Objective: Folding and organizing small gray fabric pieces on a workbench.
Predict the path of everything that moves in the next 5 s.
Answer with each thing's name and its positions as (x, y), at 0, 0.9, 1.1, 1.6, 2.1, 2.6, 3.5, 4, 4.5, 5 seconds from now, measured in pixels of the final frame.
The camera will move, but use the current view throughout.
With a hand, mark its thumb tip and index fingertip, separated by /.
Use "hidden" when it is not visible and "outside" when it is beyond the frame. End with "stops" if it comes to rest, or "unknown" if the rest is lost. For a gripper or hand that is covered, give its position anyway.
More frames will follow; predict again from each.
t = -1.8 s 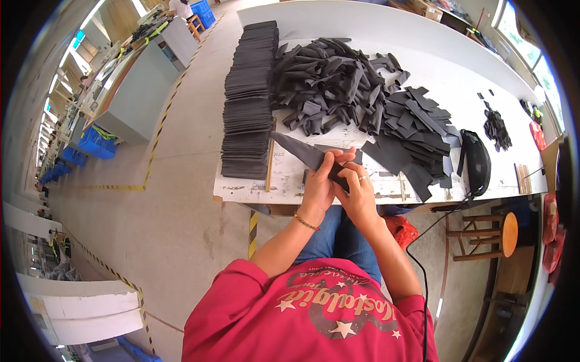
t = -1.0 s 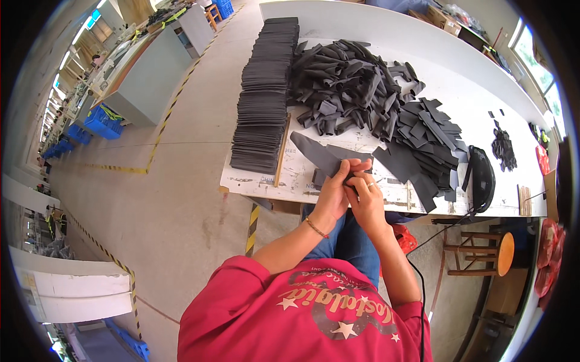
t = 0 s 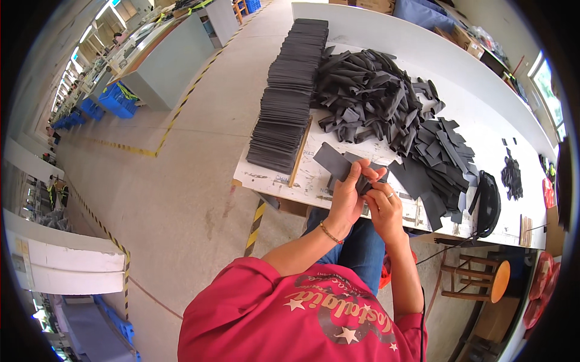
gray fabric sleeve: (343, 167) (345, 162) (348, 166) (355, 174) (359, 181) (355, 193) stops
flat dark insert strip: hidden hidden hidden hidden hidden hidden (404, 189) (380, 201) (395, 198) (393, 197)
left hand: (354, 164)/(367, 164) (353, 152)/(369, 151) (357, 157)/(373, 155) (333, 147)/(341, 145) (341, 159)/(343, 160) (330, 111)/(330, 116) (351, 152)/(352, 150) (358, 156)/(358, 155) (362, 157)/(360, 156) (372, 168)/(367, 156)
right hand: (367, 197)/(371, 193) (374, 183)/(377, 189) (383, 184)/(379, 185) (375, 191)/(379, 188) (380, 187)/(380, 187) (403, 191)/(407, 189) (398, 196)/(409, 189) (376, 212)/(386, 195) (381, 199)/(385, 185) (374, 195)/(385, 175)

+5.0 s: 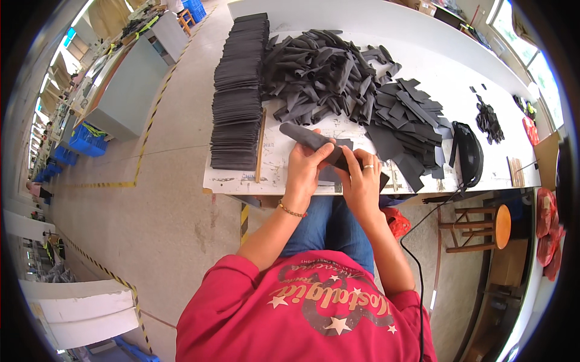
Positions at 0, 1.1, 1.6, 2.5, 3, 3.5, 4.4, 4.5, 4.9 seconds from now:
gray fabric sleeve: (314, 142) (306, 149) (304, 153) (310, 165) (324, 168) (335, 187) (345, 193) (345, 195) (337, 194)
left hand: (331, 144)/(324, 133) (306, 136)/(319, 131) (303, 138)/(314, 134) (299, 148)/(304, 148) (306, 159)/(308, 150) (329, 171)/(330, 159) (329, 177)/(332, 170) (329, 178)/(332, 171) (322, 177)/(325, 171)
right hand: (340, 170)/(344, 148) (338, 178)/(341, 172) (336, 175)/(338, 171) (328, 170)/(329, 168) (341, 180)/(344, 176) (338, 173)/(340, 164) (343, 175)/(346, 175) (343, 175)/(347, 174) (331, 186)/(342, 176)

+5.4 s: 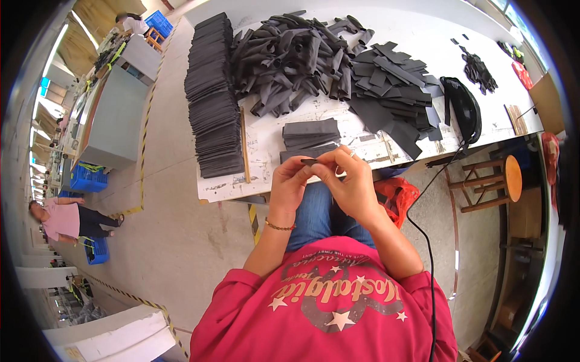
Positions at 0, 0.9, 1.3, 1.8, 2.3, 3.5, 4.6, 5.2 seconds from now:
gray fabric sleeve: (317, 167) (332, 185) (331, 173) (303, 158) (295, 154) (276, 155) (310, 161) (310, 161)
left hand: (307, 167)/(309, 160) (315, 169)/(317, 169) (315, 153)/(320, 140) (281, 136)/(295, 131) (266, 132)/(281, 132) (240, 132)/(252, 128) (266, 118)/(265, 120) (264, 100)/(259, 100)
right hand: (315, 172)/(322, 164) (328, 150)/(329, 156) (316, 145)/(316, 143) (326, 163)/(326, 163) (321, 171)/(324, 161) (314, 156)/(312, 154) (358, 135)/(361, 133) (369, 125)/(369, 122)

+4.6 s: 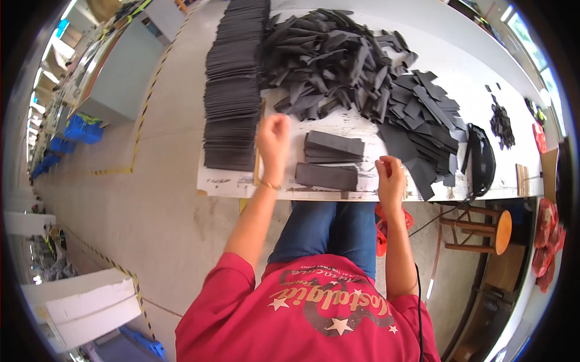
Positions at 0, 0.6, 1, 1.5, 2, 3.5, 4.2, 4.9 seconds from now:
gray fabric sleeve: hidden (287, 88) (305, 131) (306, 149) (304, 151) (320, 156) (302, 161) (309, 167)
flat dark insert strip: hidden hidden (378, 148) (359, 180) (350, 188) (378, 189) (338, 190) hidden
left hand: (288, 120)/(286, 121) (288, 97)/(282, 95) (296, 133)/(295, 127) (310, 146)/(296, 134) (305, 143)/(309, 143) (315, 147)/(319, 140) (325, 158)/(338, 158) (326, 159)/(344, 157)
right hand: (378, 163)/(382, 161) (388, 151)/(389, 147) (373, 164)/(383, 159) (355, 196)/(367, 177) (349, 201)/(361, 182) (364, 189)/(363, 180) (337, 200)/(344, 186) (344, 202)/(348, 192)

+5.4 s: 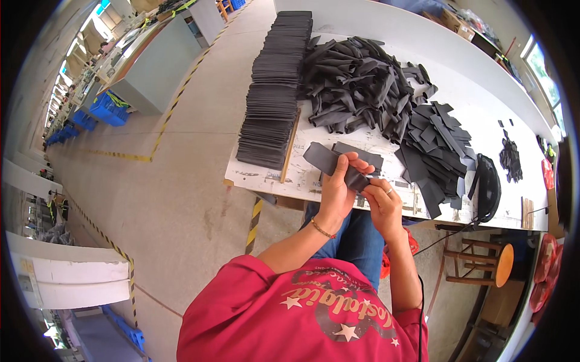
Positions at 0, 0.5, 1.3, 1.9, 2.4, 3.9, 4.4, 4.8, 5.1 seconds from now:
gray fabric sleeve: (336, 167) (332, 165) (330, 162) (339, 167) (346, 172) (341, 183) (339, 201) (337, 201) (335, 195)
left hand: (340, 157)/(355, 156) (340, 157)/(355, 157) (331, 152)/(349, 150) (323, 145)/(339, 139) (318, 145)/(331, 138) (327, 179)/(329, 181) (314, 190)/(319, 193) (314, 192)/(317, 198) (316, 188)/(320, 193)
right hand: (365, 193)/(367, 190) (362, 190)/(363, 188) (355, 186)/(358, 183) (362, 178)/(360, 180) (360, 191)/(364, 192) (364, 200)/(362, 196) (362, 207)/(361, 206) stops

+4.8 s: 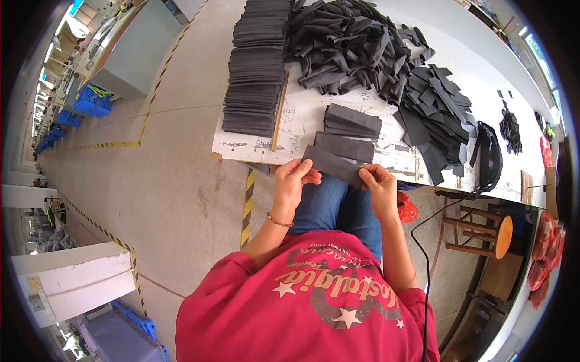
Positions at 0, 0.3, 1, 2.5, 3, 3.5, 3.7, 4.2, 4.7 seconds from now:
gray fabric sleeve: (334, 167) (333, 161) (338, 185) (346, 149) (346, 146) stops
left hand: (309, 159)/(312, 165) (311, 154)/(315, 159) (331, 161)/(332, 166) (327, 138)/(323, 133) (335, 143)/(325, 134) (360, 115)/(353, 110) (355, 119)/(351, 116) (351, 125)/(352, 120) (339, 138)/(339, 120)
right hand: (362, 171)/(360, 170) (361, 169)/(358, 168) (347, 167)/(340, 166) (370, 151)/(373, 148) (367, 151)/(370, 144) (383, 135)/(385, 133) (382, 143)/(386, 138) (350, 136)/(362, 120) (345, 141)/(361, 124)

